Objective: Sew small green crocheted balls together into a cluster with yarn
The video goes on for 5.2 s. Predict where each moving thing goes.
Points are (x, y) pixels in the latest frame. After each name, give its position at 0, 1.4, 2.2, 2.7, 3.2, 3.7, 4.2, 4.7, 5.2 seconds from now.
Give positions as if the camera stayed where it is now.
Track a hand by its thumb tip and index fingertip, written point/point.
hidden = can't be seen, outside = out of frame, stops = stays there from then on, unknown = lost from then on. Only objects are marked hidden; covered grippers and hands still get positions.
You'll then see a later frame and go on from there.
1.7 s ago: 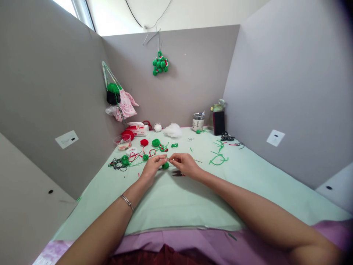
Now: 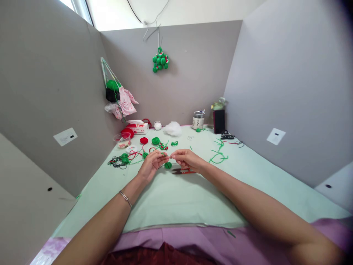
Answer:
green crocheted ball with yarn tail: (168, 166) (169, 165) (169, 165) (169, 166) (169, 166) (171, 168) (171, 176) (198, 154) (197, 155)
thin metal yarn needle: hidden (170, 158) (170, 158) (170, 158) (170, 158) (175, 152) (183, 144) (190, 137) hidden
left hand: (163, 154)/(161, 155) (165, 153)/(164, 154) (166, 155)/(163, 155) (167, 155)/(165, 154) (163, 152)/(162, 154) (169, 155)/(166, 158) (174, 160)/(172, 165) (160, 150)/(158, 151) (149, 152)/(149, 149)
right hand: (172, 158)/(172, 158) (172, 157)/(171, 159) (172, 158)/(171, 160) (173, 158)/(171, 160) (173, 158)/(171, 160) (175, 150)/(177, 152) (174, 151)/(174, 155) (191, 138)/(192, 137) (195, 135)/(190, 129)

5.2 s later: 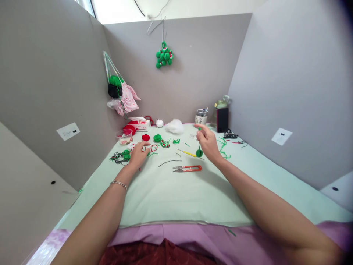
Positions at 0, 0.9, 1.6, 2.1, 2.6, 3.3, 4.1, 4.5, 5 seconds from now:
green crocheted ball with yarn tail: (199, 153) (194, 139) (177, 161) (181, 166) (181, 167) (177, 172) (177, 171) (177, 171) (170, 169)
green crocheted loop with stem and leaf: (176, 141) (176, 142) (177, 160) (173, 162) (168, 162) (164, 161) (164, 161) (165, 163) (167, 163)
thin metal yarn needle: hidden hidden hidden hidden (176, 145) (173, 152) (173, 153) hidden hidden
left hand: (150, 149)/(150, 146) (161, 154)/(162, 154) (177, 156)/(175, 155) (175, 155)/(174, 156) stops
right hand: (198, 133)/(193, 127) (176, 140)/(177, 137) (173, 153)/(174, 158) (173, 153)/(174, 155) (178, 148)/(179, 149) (174, 152)/(176, 153) (175, 153)/(176, 153) (175, 155)/(174, 157) (176, 154)/(173, 155)

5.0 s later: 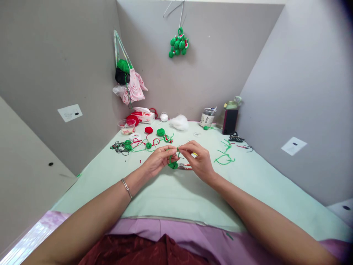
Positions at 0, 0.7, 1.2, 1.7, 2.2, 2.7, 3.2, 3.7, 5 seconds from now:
green crocheted ball with yarn tail: (174, 165) (175, 162) (175, 169) (186, 171) (181, 175) (174, 150) (172, 146) (171, 146) (173, 149)
green crocheted loop with stem and leaf: (170, 158) (169, 155) (171, 155) (174, 161) (175, 164) (172, 162) stops
left hand: (179, 150)/(176, 152) (179, 150)/(176, 151) (181, 156)/(179, 157) (186, 163)/(183, 165) (189, 170)/(185, 173) (179, 149)/(180, 148) (171, 140)/(175, 147) (171, 140)/(176, 146) (174, 142)/(177, 149)
right hand: (182, 150)/(178, 151) (179, 152)/(180, 157) (180, 152)/(176, 152) (186, 142)/(186, 147) (185, 143)/(188, 148) (189, 142)/(189, 141) (186, 144)/(185, 142) (186, 145)/(187, 143) (183, 148)/(184, 144)

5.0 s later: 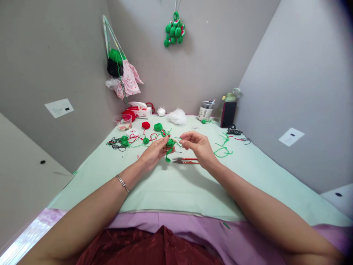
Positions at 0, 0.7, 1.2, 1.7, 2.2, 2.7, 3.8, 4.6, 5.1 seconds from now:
green crocheted ball with yarn tail: (170, 143) (172, 144) (175, 143) (173, 149) (175, 150) (173, 146) (170, 142) stops
thin metal yarn needle: (178, 138) (174, 137) hidden hidden hidden hidden (175, 142) stops
left hand: (170, 136)/(174, 143) (171, 138)/(179, 141) (174, 142)/(176, 143) (177, 144)/(175, 149) (180, 149)/(177, 150) (176, 147)/(174, 143) (170, 136)/(167, 144) (170, 136)/(168, 143) (173, 139)/(172, 136)
right hand: (180, 142)/(181, 138) (179, 144)/(177, 138) (179, 144)/(177, 140) (177, 146)/(175, 148) (181, 138)/(182, 141) (183, 137)/(180, 136) (179, 144)/(176, 145) stops

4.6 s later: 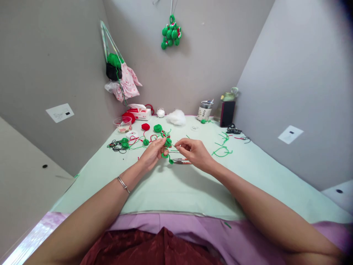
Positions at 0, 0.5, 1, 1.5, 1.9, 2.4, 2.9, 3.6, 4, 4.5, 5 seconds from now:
green crocheted ball with yarn tail: (168, 143) (169, 142) (170, 143) (171, 146) (172, 146) (172, 147) (172, 147) (176, 153) (181, 160) (180, 159) (176, 153)
green crocheted loop with stem and leaf: (167, 157) (170, 155) (170, 154) (170, 158) (171, 159) (172, 161) (173, 160) (171, 163) (176, 169) (175, 169) (172, 165)
left hand: (169, 138)/(168, 144) (172, 140)/(171, 137) (172, 146)/(173, 138) (173, 146)/(174, 145) (174, 150)/(175, 144) (174, 149)/(174, 147) (175, 151)/(174, 145) (177, 150)/(178, 154) (182, 157)/(182, 162) (184, 158)/(181, 163) (179, 151)/(178, 156)
right hand: (178, 148)/(176, 150) (179, 146)/(177, 149) (178, 145)/(177, 147) (179, 146)/(178, 149) (179, 147)/(178, 148) (178, 149)/(178, 150) (178, 147)/(178, 149) (176, 147)/(176, 148) (181, 138)/(183, 140) (180, 139)/(185, 144) (184, 134)/(184, 136)

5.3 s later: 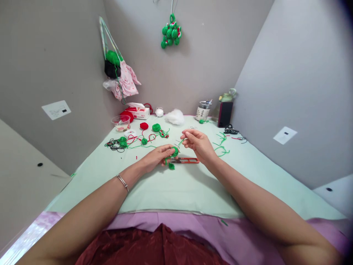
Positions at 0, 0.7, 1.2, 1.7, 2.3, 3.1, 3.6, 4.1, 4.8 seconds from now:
green crocheted ball with yarn tail: (174, 152) (174, 152) (170, 145) (168, 144) (168, 143) (169, 145) stops
green crocheted loop with stem and leaf: (170, 163) (170, 163) (167, 156) (165, 153) (165, 153) (164, 154) (164, 153) (164, 154) hidden
thin metal yarn needle: hidden hidden (179, 136) (172, 146) (172, 145) (173, 148) (174, 148) (173, 149) hidden
left hand: (177, 149)/(177, 154) (177, 150)/(178, 154) (173, 146)/(175, 143) (171, 144)/(172, 139) (171, 143)/(172, 139) (172, 149)/(171, 141) (173, 150)/(171, 142) (173, 150)/(170, 143) (176, 151)/(172, 144)
right hand: (185, 132)/(184, 133) (187, 131)/(186, 132) (181, 135)/(180, 137) (175, 147)/(173, 150) (176, 146)/(173, 149) (174, 149)/(174, 152) (173, 149)/(175, 151) (174, 149)/(176, 152) (175, 151)/(176, 149)

